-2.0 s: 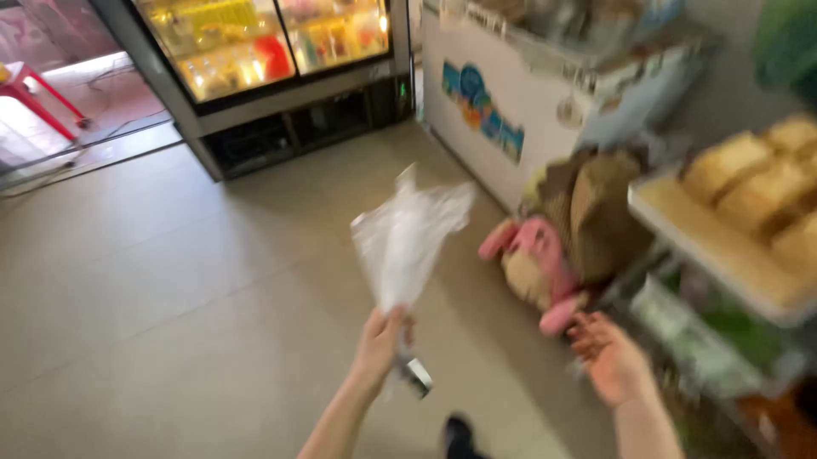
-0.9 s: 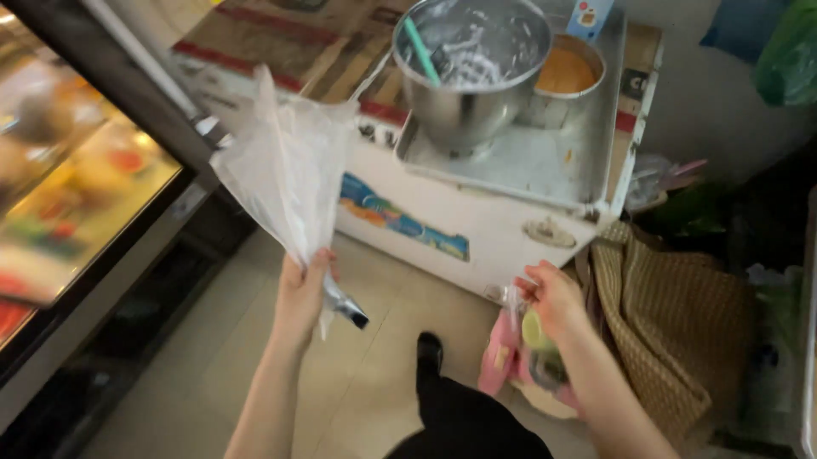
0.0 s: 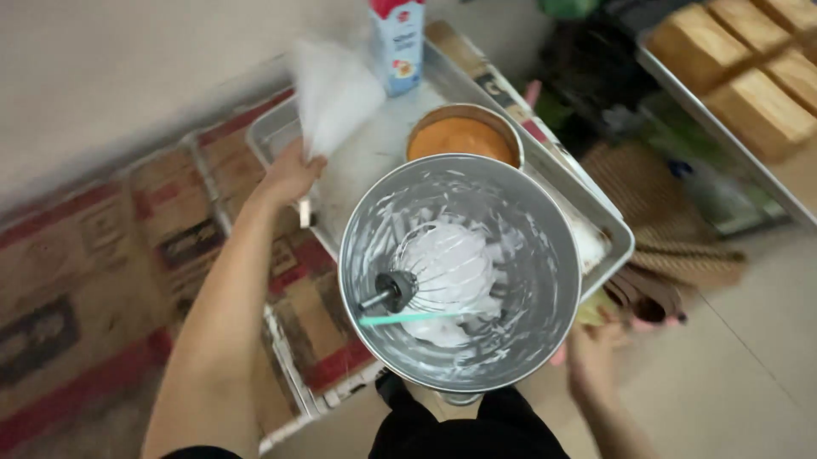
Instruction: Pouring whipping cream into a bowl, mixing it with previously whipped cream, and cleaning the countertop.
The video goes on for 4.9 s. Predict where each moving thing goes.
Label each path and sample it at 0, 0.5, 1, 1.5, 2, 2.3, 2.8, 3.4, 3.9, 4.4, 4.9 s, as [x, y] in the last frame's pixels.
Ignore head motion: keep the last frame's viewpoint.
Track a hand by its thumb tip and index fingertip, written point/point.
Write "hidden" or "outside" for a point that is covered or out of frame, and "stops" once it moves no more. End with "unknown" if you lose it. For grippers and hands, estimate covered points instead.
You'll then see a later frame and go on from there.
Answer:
clear piping bag with metal nozzle: [325, 121] [400, 106] [312, 243] stops
blue and red Silver Whip cream carton: [400, 42] [400, 42] [400, 42] [400, 42] [152, 172] [72, 178] [316, 307] [352, 333] [380, 360] [379, 335] [297, 319]
large metal baking tray: [428, 198] [410, 177] [405, 197] [364, 240] [390, 236] stops
steel mixing bowl: [460, 272] [481, 255] [543, 248] [527, 184] [563, 177] stops
round pan of sponge cake: [465, 144] [477, 133] [439, 140] [361, 175] [394, 170] stops
wire whisk attachment: [428, 278] [432, 244] [480, 255] [475, 226] [484, 250] stops
mint green spatula: [415, 316] [424, 288] [516, 293] [529, 234] [537, 272] stops
left hand: [320, 156]/[316, 145] [379, 145]/[380, 126] [361, 207]/[332, 175] [225, 228]/[139, 240] [133, 165]/[83, 190] [55, 216]/outside [291, 364]/[226, 371] [225, 452]/[217, 420] outside outside [314, 392]/[261, 358]
right hand: [572, 313]/[602, 304] [508, 274]/[520, 263] [611, 274]/[615, 259] [692, 223]/[687, 200] [633, 184]/[628, 163] [541, 263]/[535, 236] [284, 377]/[272, 303] [261, 401]/[249, 384] [279, 451]/[304, 432] [320, 360]/[338, 356] [382, 380]/[374, 366]

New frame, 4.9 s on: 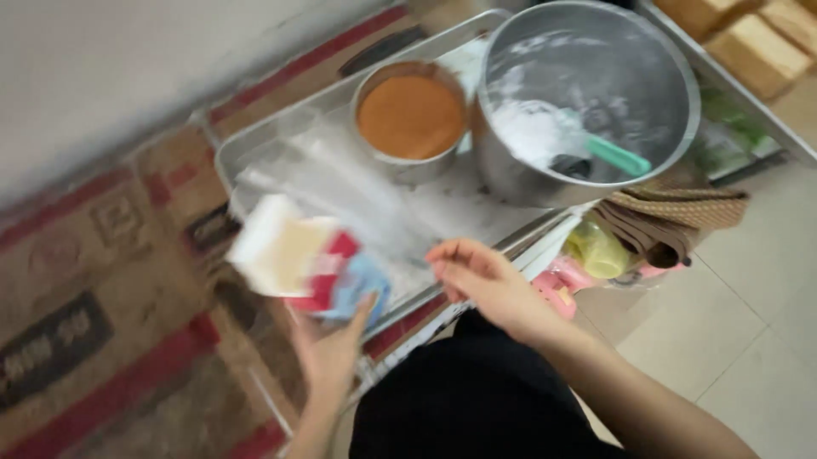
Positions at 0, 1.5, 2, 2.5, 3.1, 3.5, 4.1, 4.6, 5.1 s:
blue and red Silver Whip cream carton: [319, 268] [768, 28] [710, 43] [647, 59] [615, 58] [605, 80] [601, 35] [603, 31] [582, 35]
wire whisk attachment: [551, 150] [637, 90] [611, 49] hidden hidden hidden hidden hidden hidden
left hand: [368, 299]/[315, 272] [646, 93]/[647, 73] [635, 4]/outside outside outside outside outside [714, 0]/outside outside
right hand: [443, 266]/[430, 259] outside unknown

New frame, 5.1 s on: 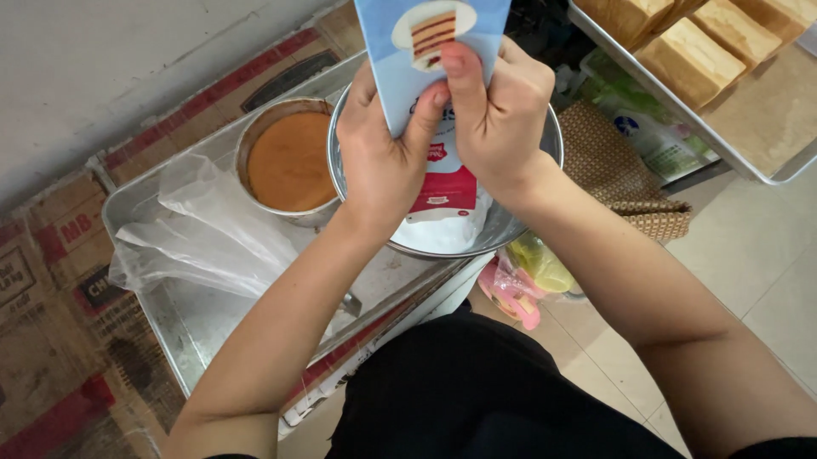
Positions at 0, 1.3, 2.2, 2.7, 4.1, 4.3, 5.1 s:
blue and red Silver Whip cream carton: [437, 83] [446, 77] [436, 106] [439, 123] [455, 137] [441, 143] [438, 131]
left hand: [445, 88]/[429, 63] [458, 148]/[422, 114] [436, 104]/[396, 68] [444, 102]/[416, 96] [470, 70]/outside [441, 83]/[432, 52] [425, 73]/[423, 59]
right hand: [452, 49]/[441, 59] [469, 63]/[479, 72] [489, 55]/[467, 85] [476, 88]/[453, 96] [518, 19]/[520, 84] [482, 55]/outside [449, 77]/[444, 61]

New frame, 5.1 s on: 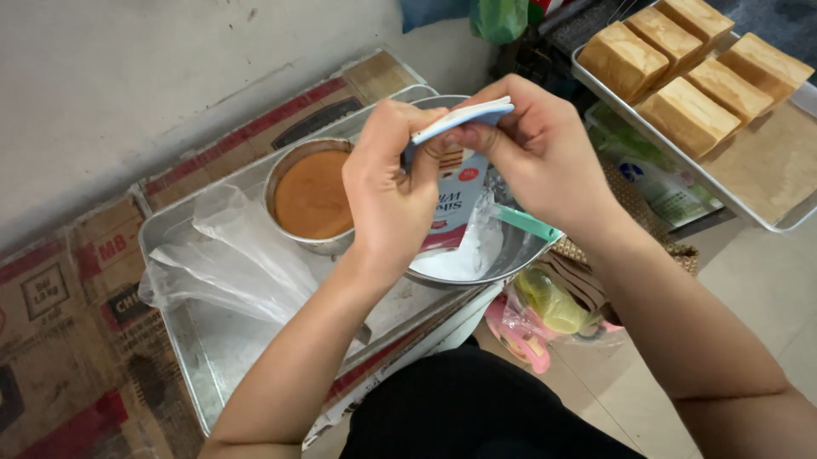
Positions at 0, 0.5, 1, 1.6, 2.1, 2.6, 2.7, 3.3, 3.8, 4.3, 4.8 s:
blue and red Silver Whip cream carton: [453, 179] [460, 178] [473, 193] [484, 200] [469, 199] [479, 205] [473, 196] [483, 212] [481, 206] [476, 197] [481, 199]
left hand: [444, 130]/[443, 120] [452, 134]/[437, 119] [442, 154]/[458, 123] [453, 155]/[471, 128] [440, 175]/[457, 149] [446, 192]/[454, 149] [446, 178]/[449, 160] [450, 182]/[456, 160] [464, 180]/[456, 155] [434, 177]/[440, 170] [439, 182]/[434, 162]
right hand: [464, 135]/[460, 122] [469, 114]/[486, 113] [502, 140]/[492, 120] [499, 155]/[486, 138] [483, 172]/[468, 143] [483, 159]/[495, 143] [480, 160]/[487, 142] [472, 181]/[473, 155] [463, 184]/[462, 163] [467, 174]/[462, 149] [461, 182]/[459, 167]

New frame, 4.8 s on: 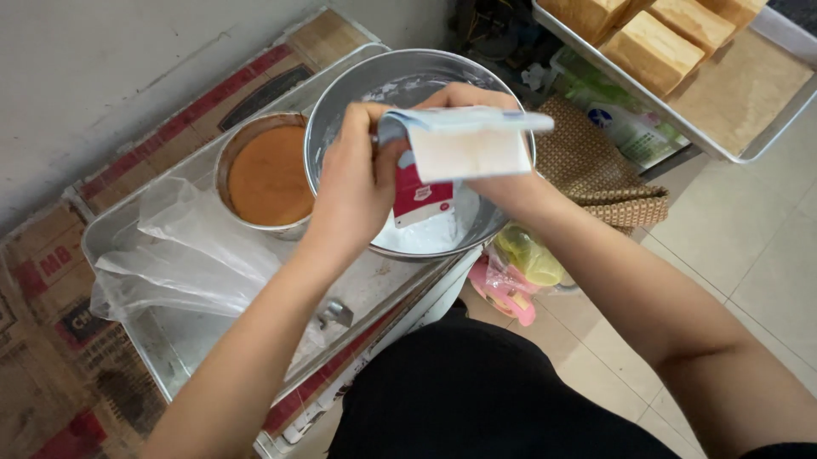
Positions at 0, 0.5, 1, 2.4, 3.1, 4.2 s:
blue and red Silver Whip cream carton: [444, 156] [449, 156] [459, 153] [461, 158] [413, 79] [446, 126]
left hand: [398, 141]/[389, 119] [393, 139]/[396, 129] [395, 131]/[406, 118] [394, 143]/[398, 120] [396, 153]/[383, 130] [394, 178]/[384, 160]
right hand: [420, 139]/[417, 122] [418, 153]/[416, 129] [431, 140]/[418, 129] [416, 129]/[428, 132] [407, 167]/[408, 125] [400, 185]/[398, 169]

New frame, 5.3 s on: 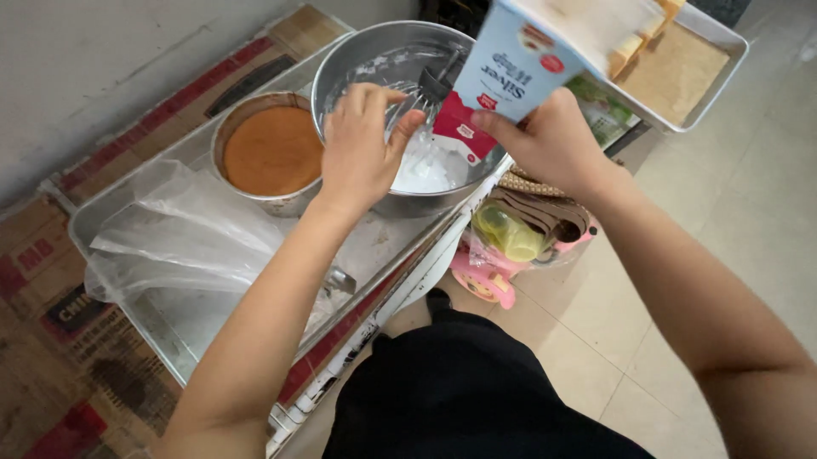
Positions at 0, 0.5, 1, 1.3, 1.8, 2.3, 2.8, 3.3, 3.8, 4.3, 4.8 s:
blue and red Silver Whip cream carton: [508, 79] [535, 74] [757, 231] [814, 327] outside outside outside outside [791, 51] [764, 59] [762, 41]
steel mixing bowl: [411, 117] [416, 112] [478, 110] [534, 125] hidden hidden hidden hidden hidden hidden hidden
wire whisk attachment: [419, 105] [419, 105] [511, 93] [555, 112] hidden hidden hidden hidden hidden hidden hidden
mint green spatula: [540, 123] [540, 123] [542, 131] [573, 133] hidden hidden hidden hidden hidden hidden hidden
small red waste basket with liner: hidden hidden hidden hidden hidden hidden hidden [673, 85] [673, 85] [668, 75] [706, 69]
left hand: [421, 118]/[398, 98] [425, 114]/[398, 104] [538, 194]/[526, 167] [767, 327]/[748, 311] outside outside outside [811, 101]/[810, 103] [692, 111]/[695, 112] [645, 92]/[647, 94] [691, 102]/[692, 104]
right hand: [482, 122]/[477, 105] [523, 126]/[515, 107] [724, 218]/[699, 212] [793, 302]/[738, 281] outside outside outside outside outside/[816, 59] [801, 53]/[785, 60] [795, 38]/[787, 32]

